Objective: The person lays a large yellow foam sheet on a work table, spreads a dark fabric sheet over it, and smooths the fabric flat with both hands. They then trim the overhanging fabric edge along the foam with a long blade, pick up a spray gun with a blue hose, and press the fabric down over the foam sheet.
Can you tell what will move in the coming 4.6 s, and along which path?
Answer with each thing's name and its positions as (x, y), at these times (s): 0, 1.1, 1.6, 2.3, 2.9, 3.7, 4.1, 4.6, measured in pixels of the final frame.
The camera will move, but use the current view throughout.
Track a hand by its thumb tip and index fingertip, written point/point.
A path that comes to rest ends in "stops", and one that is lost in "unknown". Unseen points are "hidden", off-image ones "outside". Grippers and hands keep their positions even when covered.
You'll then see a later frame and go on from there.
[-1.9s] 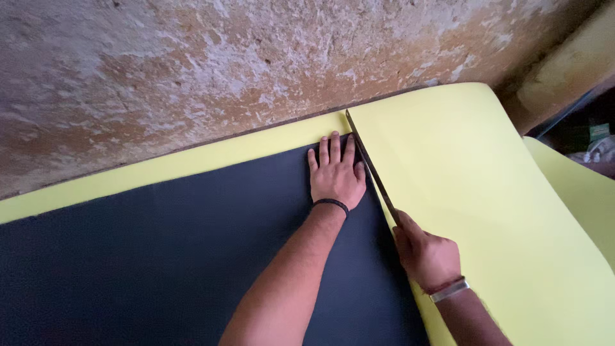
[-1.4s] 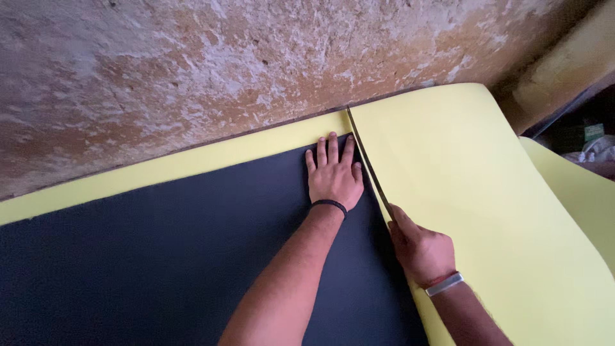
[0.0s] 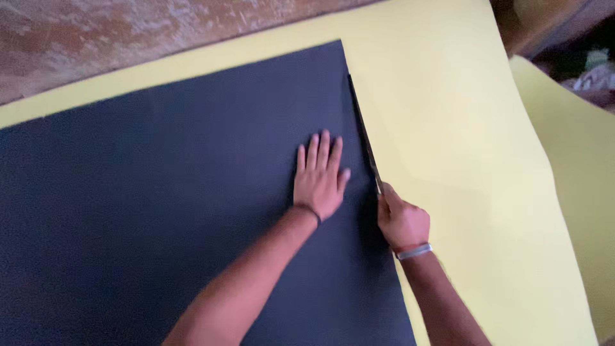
long metal blade: (368, 144) (416, 333) outside outside outside (574, 263) (361, 200) (245, 176)
wide yellow foam offcut: (461, 163) (461, 163) (461, 163) (461, 163) (521, 175) (575, 150) stops
left hand: (347, 170)/(337, 138) outside/(372, 322) outside outside outside outside/(329, 340) (276, 311)/(242, 281) (240, 194)/(193, 152)
right hand: (383, 197)/(384, 185) outside outside outside outside (536, 291)/(533, 280) (397, 242)/(391, 235) (288, 139)/(289, 113)

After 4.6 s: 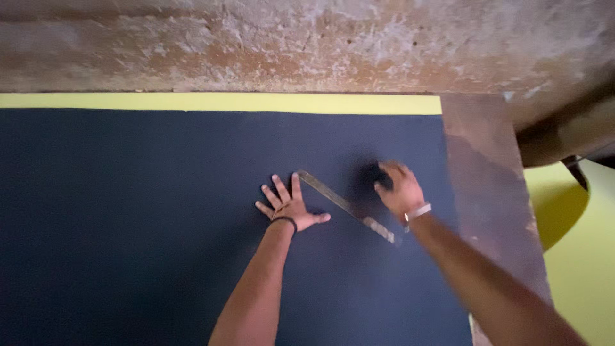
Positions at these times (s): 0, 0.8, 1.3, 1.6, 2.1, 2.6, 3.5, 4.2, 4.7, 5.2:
long yellow foam strip: (216, 102) (216, 102) (247, 98) (435, 199) outside outside outside outside outside (466, 314)
left hand: (328, 220)/(293, 176) (336, 200)/(300, 149) (331, 194)/(300, 150) (318, 220)/(308, 199) outside/(357, 311) outside outside outside outside outside
right hand: (377, 185)/(381, 165) (347, 115)/(359, 97) (413, 109)/(427, 108) outside/(587, 292) outside outside outside outside outside outside

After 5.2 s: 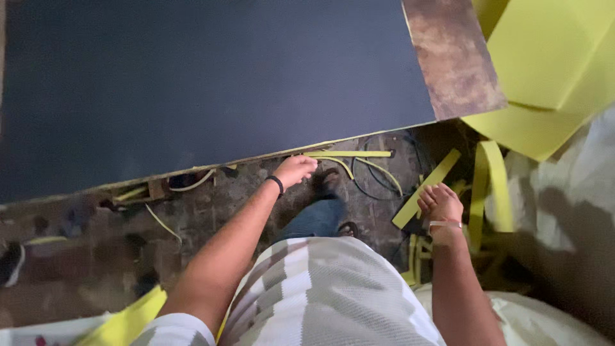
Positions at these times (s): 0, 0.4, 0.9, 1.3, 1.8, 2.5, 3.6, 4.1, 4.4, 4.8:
dark fabric sheet: (211, 82) (211, 82) (211, 82) (211, 82) (211, 82) (151, 75) (265, 63) (334, 48) (299, 50) (299, 50)
left hand: (318, 164)/(319, 163) (282, 148)/(286, 146) (191, 175)/(197, 172) (149, 182)/(155, 179) (125, 168)/(132, 169) (62, 180)/(46, 178) (179, 147)/(187, 139) (218, 126)/(224, 123) (175, 133)/(180, 130) (114, 175)/(119, 172)
right hand: (439, 186)/(440, 181) (400, 137)/(398, 137) (289, 122)/(287, 123) (254, 124)/(258, 119) (189, 126)/(182, 104) (165, 144)/(162, 119) (223, 92)/(242, 90) (306, 75)/(320, 62) (218, 100)/(221, 88) (145, 129)/(148, 123)

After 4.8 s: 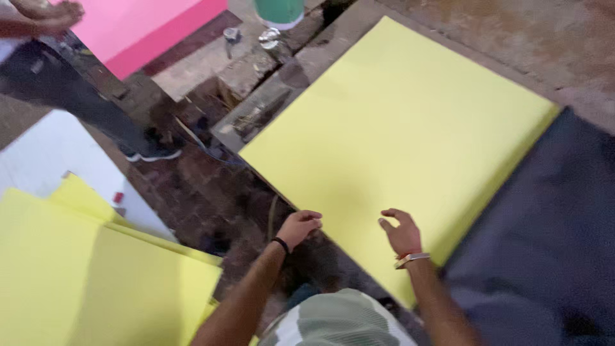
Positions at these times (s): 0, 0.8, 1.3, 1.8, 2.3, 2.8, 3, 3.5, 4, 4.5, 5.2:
metal spray gun: (274, 43) (274, 43) (274, 43) (278, 50) (251, 2) (279, 28) (347, 58) outside outside (564, 54) outside
blue air hose: (198, 127) (198, 127) (198, 127) (205, 134) (215, 143) (226, 153) (267, 184) (352, 219) (362, 215) (337, 186) (302, 179)
left hand: (319, 222)/(321, 217) (270, 173)/(273, 172) (266, 112)/(264, 108) (294, 82)/(282, 52) (269, 39)/(257, 13) (302, 42)/outside (349, 90)/(333, 45) (343, 204)/(328, 213) (354, 200)/(337, 211) (329, 171)/(314, 181) (291, 163)/(283, 178)
right hand: (380, 221)/(384, 214) (331, 164)/(334, 161) (305, 149)/(326, 127) (304, 159)/(327, 138) (305, 159)/(326, 139) (273, 120)/(299, 108) (330, 120)/(347, 116) (560, 153)/(573, 151) (583, 145)/(591, 147) (515, 93)/(519, 97) (436, 44)/(440, 48)

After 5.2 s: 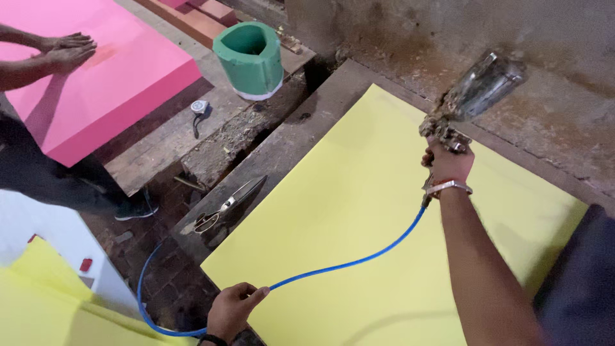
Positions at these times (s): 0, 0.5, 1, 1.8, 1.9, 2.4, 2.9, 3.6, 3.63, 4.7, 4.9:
metal spray gun: (463, 104) (386, 164) (305, 222) outside outside outside outside outside outside outside (457, 334)
blue air hose: (283, 283) (255, 300) (231, 339) outside outside outside outside outside outside outside outside
left hand: (265, 288)/(256, 302) (232, 305)/(227, 309) outside outside outside outside outside outside outside outside outside
right hand: (430, 137)/(436, 140) (368, 200)/(373, 201) (300, 269)/(305, 264) outside outside outside outside outside outside outside outside

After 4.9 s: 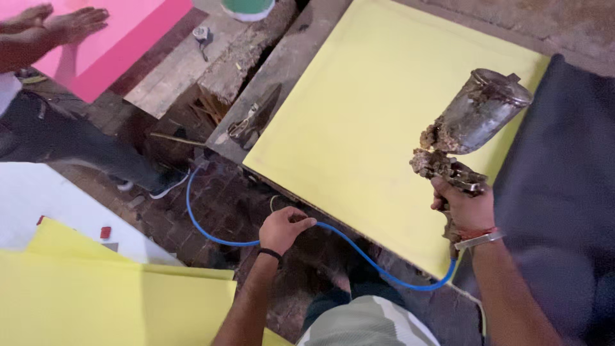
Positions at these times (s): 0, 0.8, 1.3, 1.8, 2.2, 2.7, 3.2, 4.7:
metal spray gun: (463, 130) (510, 140) (514, 65) (520, 111) (513, 29) (582, 82) outside (455, 169)
blue air hose: (322, 225) (349, 207) (336, 190) (359, 189) (333, 171) (356, 179) (367, 183) (275, 232)
left hand: (314, 221)/(303, 219) (343, 202)/(330, 202) (328, 189)/(314, 193) (352, 185)/(338, 186) (324, 170)/(312, 175) (348, 175)/(337, 178) (358, 179)/(346, 182) (267, 226)/(260, 220)
right hand: (437, 180)/(441, 184) (472, 180)/(476, 185) (472, 112)/(477, 110) (484, 150)/(487, 154) (471, 81)/(477, 79) (530, 125)/(539, 120) (563, 143)/(576, 139) (417, 210)/(421, 215)

